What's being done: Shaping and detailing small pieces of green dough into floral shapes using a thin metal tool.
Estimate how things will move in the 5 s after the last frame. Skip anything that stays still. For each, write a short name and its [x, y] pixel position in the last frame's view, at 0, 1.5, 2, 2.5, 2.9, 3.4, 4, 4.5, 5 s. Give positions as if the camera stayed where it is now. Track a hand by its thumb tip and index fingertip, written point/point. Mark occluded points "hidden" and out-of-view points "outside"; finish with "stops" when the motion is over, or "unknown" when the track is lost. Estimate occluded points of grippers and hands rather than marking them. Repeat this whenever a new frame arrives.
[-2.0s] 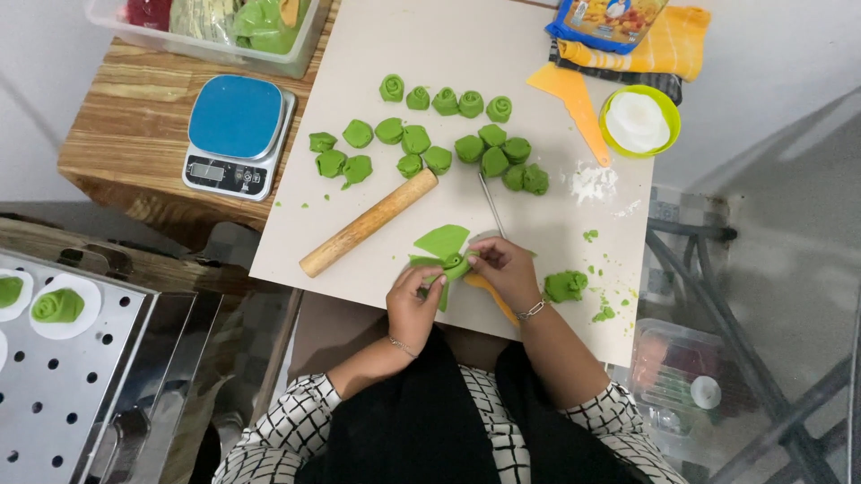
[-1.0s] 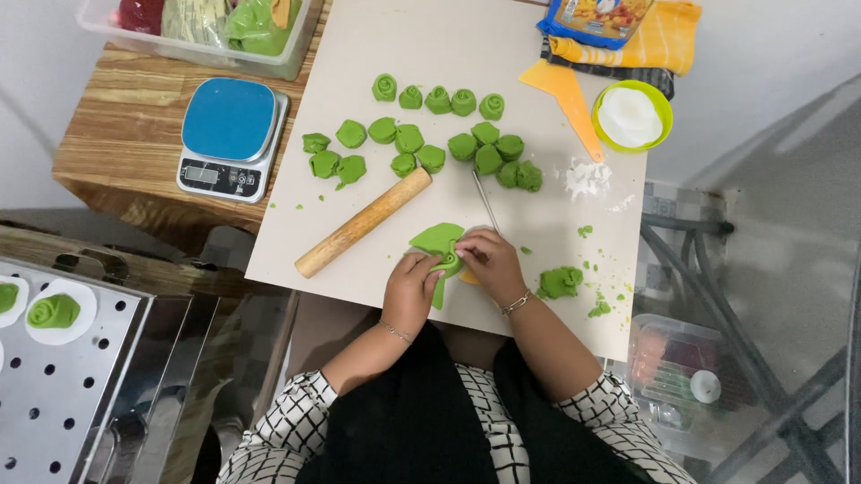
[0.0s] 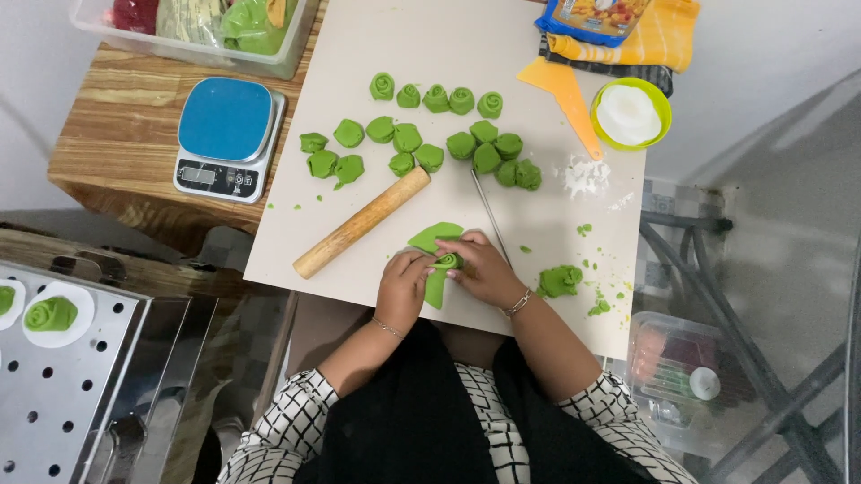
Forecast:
left hand: [432, 266]/[435, 260] [429, 250]/[433, 243] [443, 288]/[439, 260] [446, 290]/[438, 254] [446, 292]/[437, 253] [447, 288]/[437, 245] stops

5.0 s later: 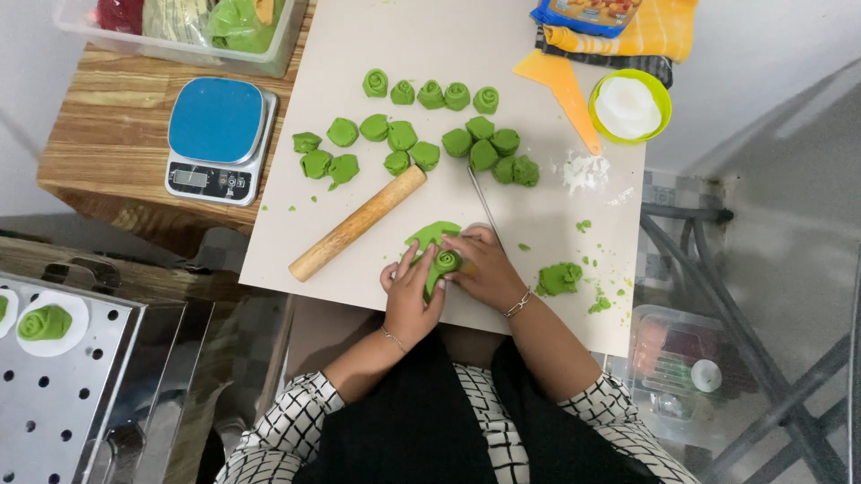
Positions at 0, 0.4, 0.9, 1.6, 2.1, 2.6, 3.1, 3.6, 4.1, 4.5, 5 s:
left hand: [440, 284]/[433, 246] [437, 280]/[431, 244] [441, 282]/[433, 246] [455, 286]/[441, 246] [439, 284]/[433, 248] [429, 275]/[434, 249] [423, 276]/[431, 250] [431, 270]/[429, 246] [435, 270]/[428, 246] [441, 272]/[432, 244] [435, 266]/[431, 243]
right hand: [443, 278]/[443, 238] [445, 274]/[446, 235] [447, 276]/[447, 238] [454, 270]/[445, 244] [448, 271]/[444, 244] [447, 271]/[440, 246] [441, 275]/[437, 249] [455, 266]/[452, 248] [454, 268]/[452, 248] [452, 265]/[449, 247] [470, 244]/[466, 233]

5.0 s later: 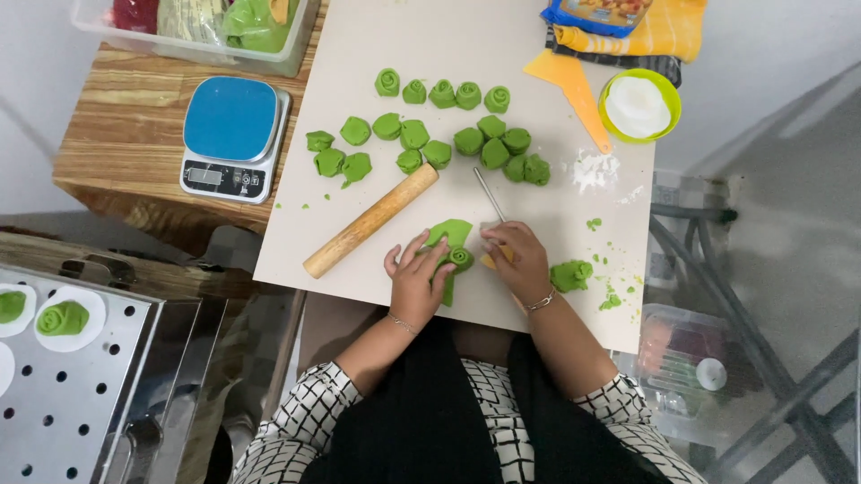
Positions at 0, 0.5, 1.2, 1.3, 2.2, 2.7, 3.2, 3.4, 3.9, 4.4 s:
small orange plastic scraper: [500, 266] [514, 276] [543, 274] [537, 282] [461, 316] [457, 317] [452, 316] [447, 312] [439, 304] [448, 294]
flat green dough petal: [447, 286] [447, 286] [447, 286] [447, 286] [447, 286] [447, 286] [430, 278] [429, 279] [430, 276] [432, 271]
left hand: [451, 264]/[447, 241] [418, 256]/[424, 240] [407, 259]/[417, 239] [409, 259]/[418, 236] [410, 261]/[416, 229] [409, 260]/[416, 228] [406, 261]/[415, 229] stops
right hand: [487, 242]/[483, 231] [522, 301]/[543, 289] [568, 291]/[571, 290] [565, 300]/[565, 292] [467, 344]/[472, 324] [468, 350]/[473, 322] [458, 349]/[460, 325] [455, 339]/[457, 315] [443, 322]/[449, 297] [460, 310]/[459, 293]

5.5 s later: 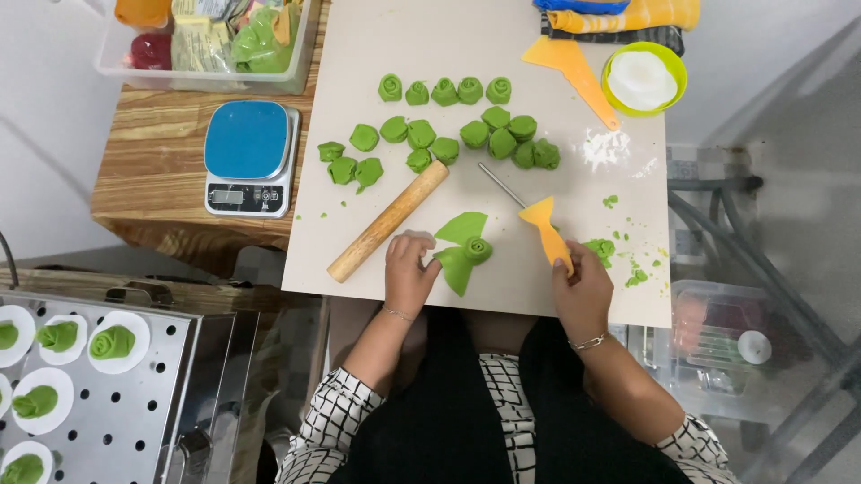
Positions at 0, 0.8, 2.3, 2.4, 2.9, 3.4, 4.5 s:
flat green dough petal: [453, 268] [455, 266] [478, 260] [478, 260] [479, 257] [479, 256] hidden
left hand: [436, 261]/[433, 249] [444, 265]/[450, 249] [470, 246]/[456, 243] [468, 246]/[455, 241] [464, 248]/[455, 238] stops
right hand: [561, 259]/[571, 243] [447, 287]/[472, 281] [499, 270]/[493, 260] [500, 268]/[492, 261] [500, 256]/[502, 252] [503, 253]/[507, 243] [491, 256]/[491, 237]

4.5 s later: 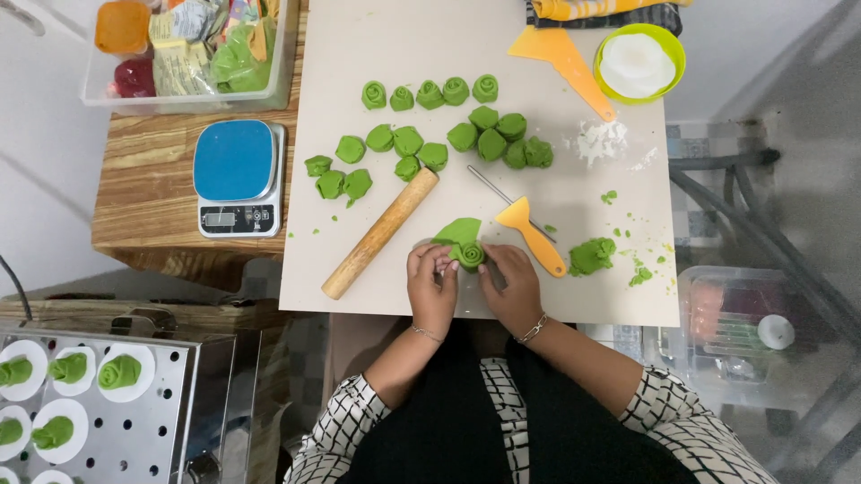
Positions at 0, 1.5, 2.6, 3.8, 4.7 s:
left hand: [452, 262]/[448, 250] [454, 238]/[468, 233] [460, 258]/[461, 229] [462, 264]/[461, 234] [465, 268]/[463, 235]

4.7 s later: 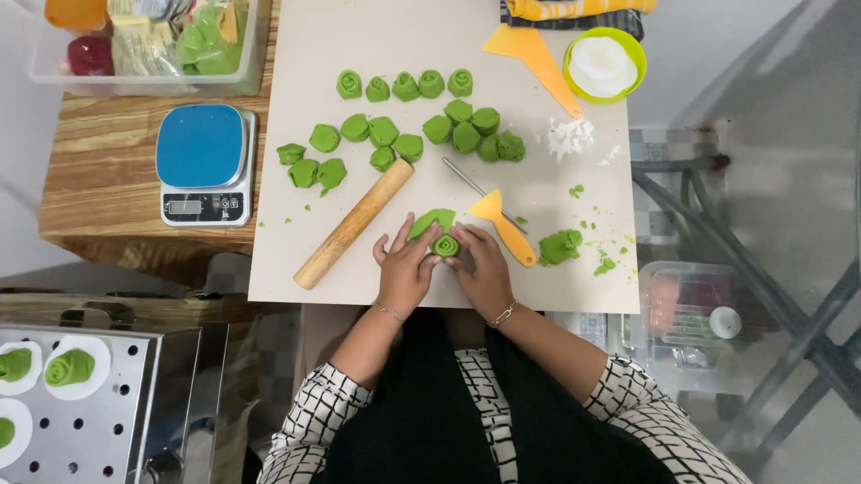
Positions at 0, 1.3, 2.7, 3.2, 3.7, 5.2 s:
left hand: [439, 256]/[438, 224] [435, 258]/[434, 228] [433, 253]/[425, 232] [434, 254]/[435, 219] [434, 252]/[436, 243] [435, 256]/[428, 219]

